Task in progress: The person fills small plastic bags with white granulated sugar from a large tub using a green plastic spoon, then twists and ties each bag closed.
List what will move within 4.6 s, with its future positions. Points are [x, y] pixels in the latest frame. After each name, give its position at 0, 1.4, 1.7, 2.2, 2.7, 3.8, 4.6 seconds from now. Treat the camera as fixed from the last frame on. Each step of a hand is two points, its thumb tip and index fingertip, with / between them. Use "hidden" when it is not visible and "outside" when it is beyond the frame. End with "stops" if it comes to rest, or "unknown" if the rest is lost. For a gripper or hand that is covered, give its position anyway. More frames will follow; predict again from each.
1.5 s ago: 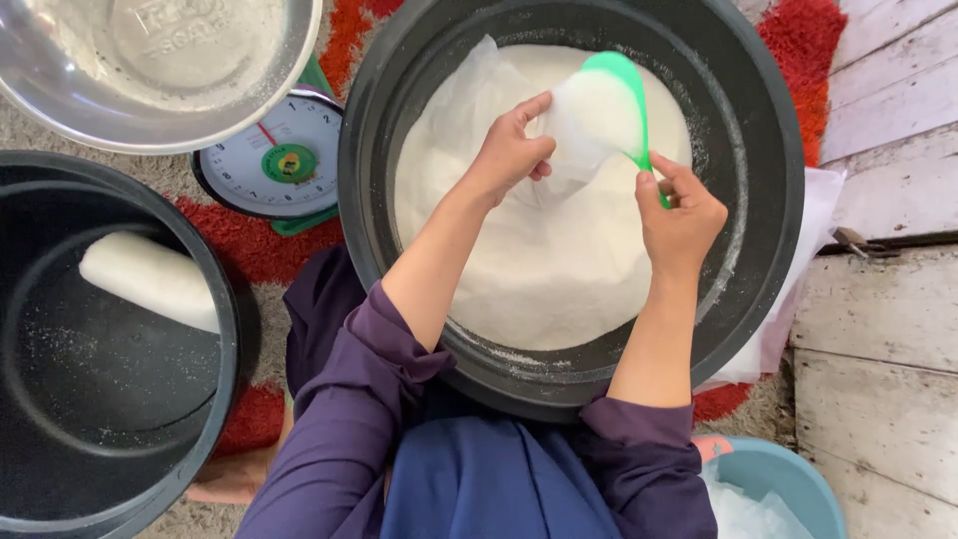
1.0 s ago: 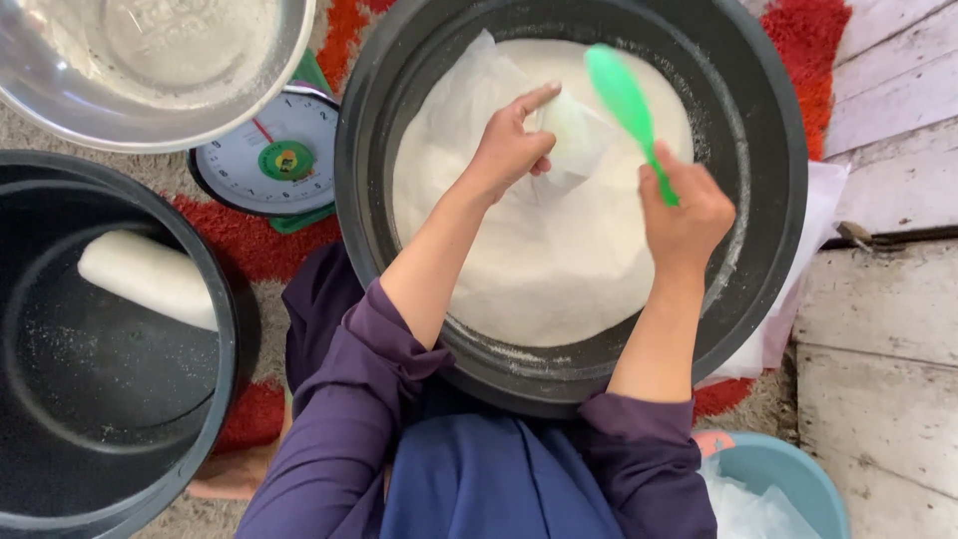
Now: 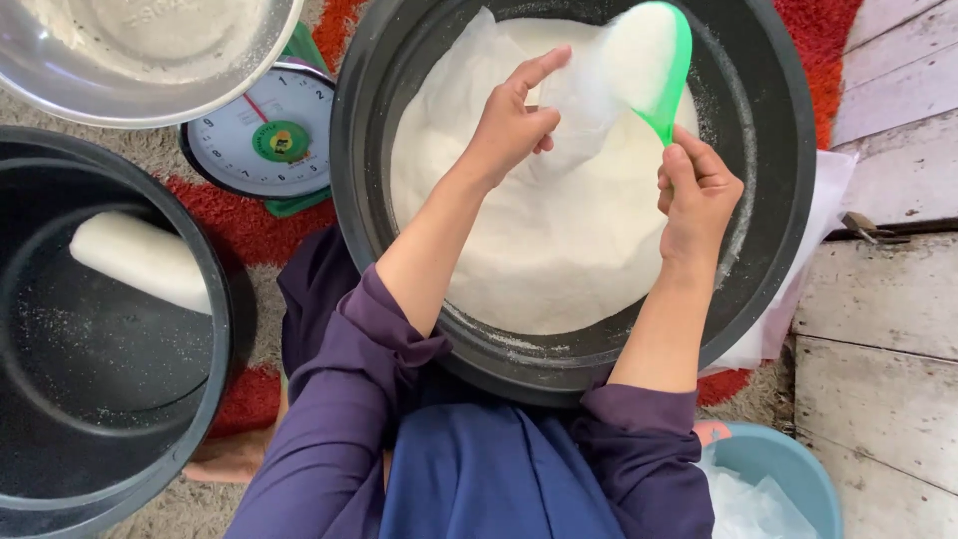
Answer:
green plastic spoon: [663, 87] [681, 69] [658, 69] [669, 74] [707, 72] [726, 73] [696, 89]
clear plastic bag: [575, 114] [578, 128] [582, 132] [586, 134] [592, 139] [594, 121] [603, 157]
left hand: [548, 121]/[567, 55] [545, 123]/[581, 75] [552, 131]/[589, 81] [557, 139]/[598, 82] [559, 147]/[599, 80] [550, 111]/[599, 50] [530, 173]/[605, 119]
right hand: [671, 151]/[673, 130] [630, 129]/[633, 129] [624, 146]/[631, 131] [637, 144]/[637, 133] [652, 146]/[656, 132] [679, 121]/[687, 100] [640, 161]/[671, 130]

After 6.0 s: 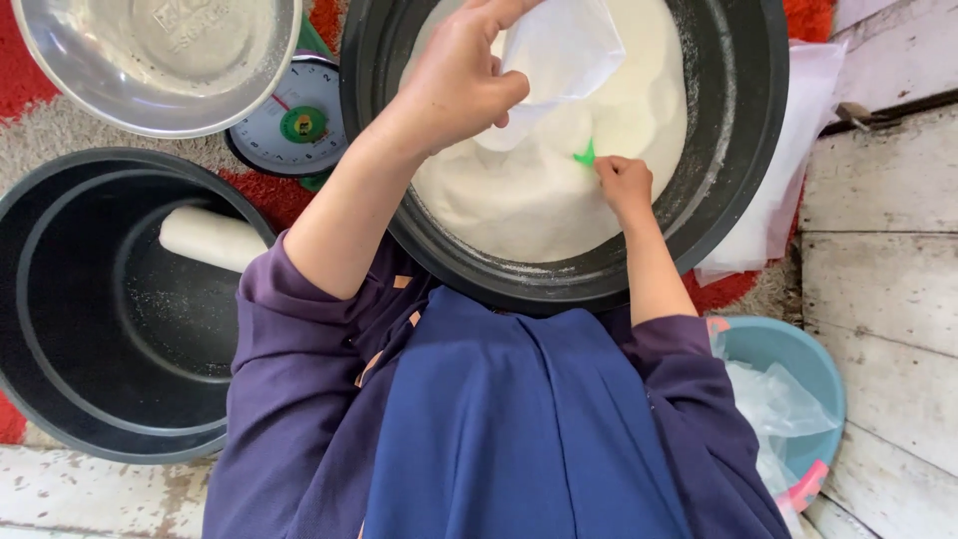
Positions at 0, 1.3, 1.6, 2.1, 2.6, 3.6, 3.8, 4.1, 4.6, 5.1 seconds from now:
green plastic spoon: [585, 156] [675, 77] [662, 80] [654, 84] [649, 58] [636, 141] [596, 155] [625, 121] [704, 61] [644, 71]
clear plastic bag: [557, 63] [547, 78] [542, 76] [542, 75] [547, 71] [539, 63] [532, 61] [534, 62] [536, 70] [524, 74]
left hand: [506, 88]/[554, 3] [524, 94]/outside [520, 95]/outside [523, 94]/outside [517, 94]/outside [486, 99]/outside [480, 99]/outside [485, 96]/outside [496, 96]/outside [504, 96]/outside
right hand: [601, 163]/[595, 169] [735, 98]/[730, 62] [728, 101]/[720, 67] [725, 109]/[712, 75] [718, 90]/[719, 56] [651, 168]/[653, 166] [613, 163]/[615, 163] [653, 141]/[649, 136] [781, 82]/[776, 70] [709, 75]/[718, 60]

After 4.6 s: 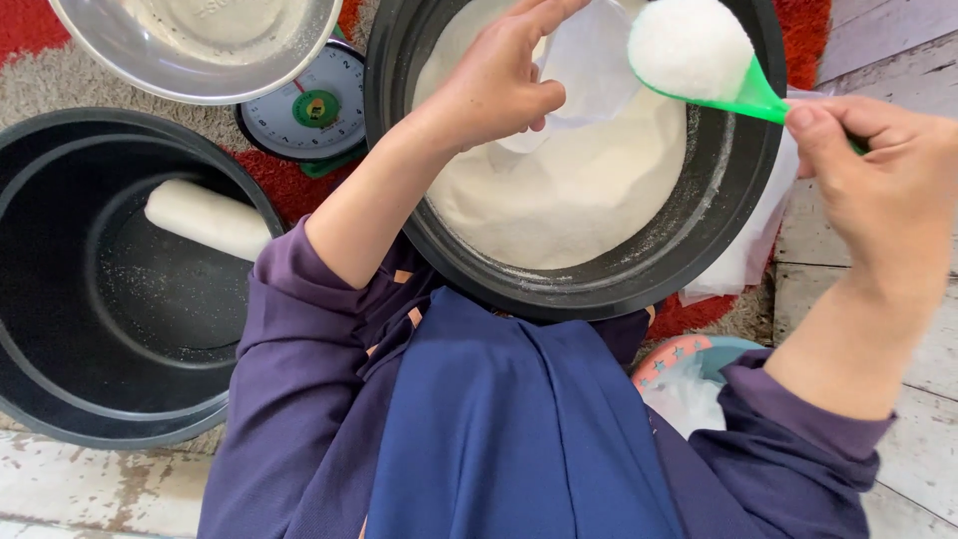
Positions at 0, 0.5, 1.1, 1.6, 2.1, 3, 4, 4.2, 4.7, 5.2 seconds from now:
green plastic spoon: [733, 87] [682, 89] [673, 87] [659, 68] [706, 103] [676, 121] [672, 107] [667, 112] [657, 98] [651, 71]
clear plastic bag: [581, 75] [568, 78] [570, 79] [579, 85] [560, 68] [581, 75] [568, 83] [563, 83] [564, 85] [575, 83]
left hand: [537, 96]/outside [545, 97]/[600, 4] [547, 99]/[607, 5] [538, 99]/outside [507, 87]/[549, 2] [524, 106]/[579, 3] [537, 109]/[593, 11] [535, 109]/[592, 11] [537, 108]/[596, 11] [531, 107]/[588, 7]
right hand: [804, 114]/[800, 103] [744, 99]/[753, 86] [735, 106]/[747, 90] [715, 113]/[728, 91] [736, 141]/[749, 128] [703, 157]/[701, 142] [728, 129]/[734, 110] [722, 132]/[734, 112] [719, 120]/[727, 103] [703, 108]/[715, 107]

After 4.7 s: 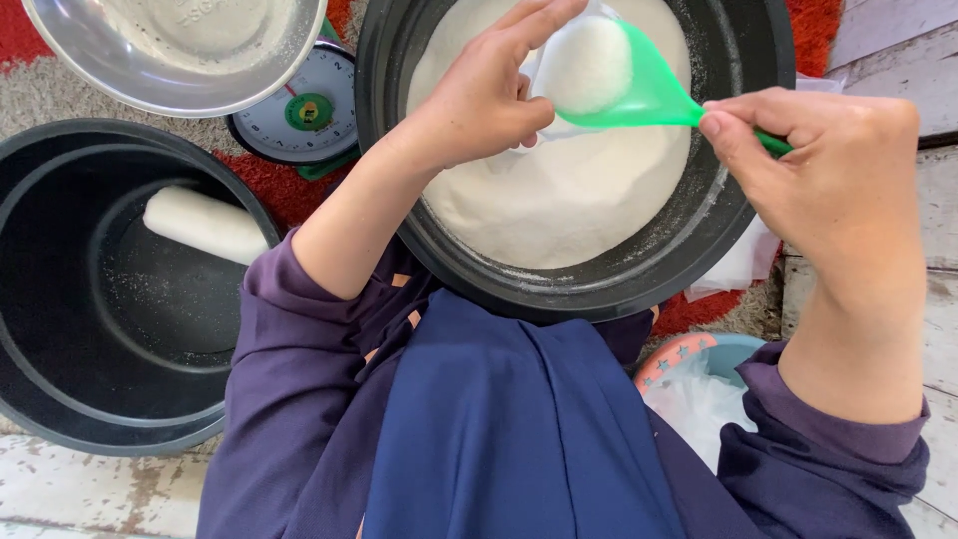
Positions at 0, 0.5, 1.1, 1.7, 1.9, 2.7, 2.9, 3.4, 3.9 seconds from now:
green plastic spoon: [653, 94] [646, 67] [667, 175] [630, 155] [680, 125] [665, 90] [658, 92] [647, 94] [636, 69]
left hand: [530, 109]/[587, 8] [524, 108]/[579, 4] [509, 106]/[562, 2] [505, 107]/[559, 0] [506, 105]/outside [523, 109]/[581, 4] [522, 106]/[580, 4] [521, 109]/[579, 4] [514, 107]/outside
right hand: [716, 116]/[725, 99] [700, 104]/[712, 103] [689, 199]/[693, 197] [663, 177]/[661, 171] [729, 159]/[722, 146] [728, 97]/[731, 83] [723, 102]/[725, 91] [712, 105]/[714, 98] [695, 102]/[713, 113]

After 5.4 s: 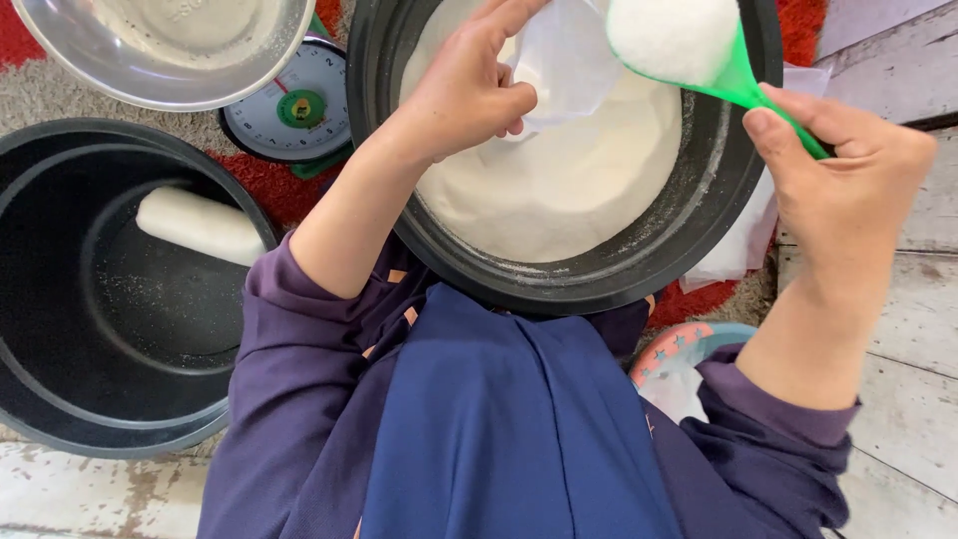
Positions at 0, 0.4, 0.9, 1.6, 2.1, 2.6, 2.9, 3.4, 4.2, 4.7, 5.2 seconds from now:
green plastic spoon: [718, 69] [683, 63] [674, 71] [687, 74] [597, 151] [711, 70] [694, 62] [678, 75] [639, 60] [629, 113] [623, 100]
left hand: [516, 99]/outside [516, 97]/outside [512, 100]/outside [507, 104]/outside [505, 105]/outside [510, 102]/outside [508, 102]/outside [508, 101]/outside [505, 104]/outside [493, 105]/[537, 0] [493, 110]/outside
right hand: [754, 119]/[778, 81] [718, 109]/[735, 74] [707, 111]/[723, 85] [714, 126]/[727, 103] [621, 166]/[615, 171] [754, 110]/[746, 90] [734, 104]/[741, 76] [708, 117]/[720, 91] [681, 117]/[681, 89] [652, 143]/[656, 148] [649, 134]/[647, 123]

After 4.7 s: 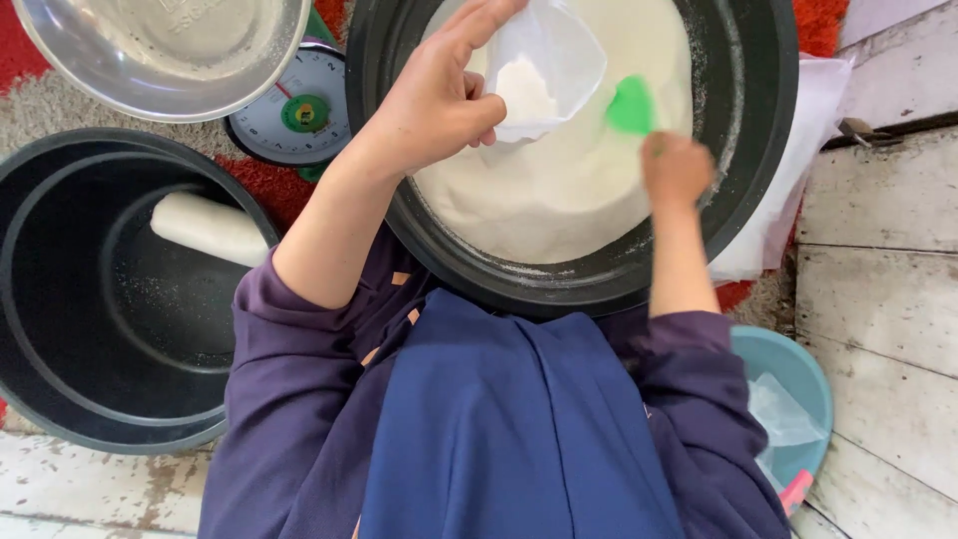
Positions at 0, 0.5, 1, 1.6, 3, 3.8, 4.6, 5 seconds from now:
green plastic spoon: [633, 111] [625, 98] [673, 58] [646, 73] [632, 74] [672, 59] [627, 85] [659, 67]
right hand: [657, 140]/[662, 145] [652, 132]/[650, 121] [710, 105]/[714, 82] [684, 125]/[692, 96] [659, 134]/[673, 104] [689, 120]/[703, 98] [650, 135]/[650, 119] [678, 132]/[693, 100]

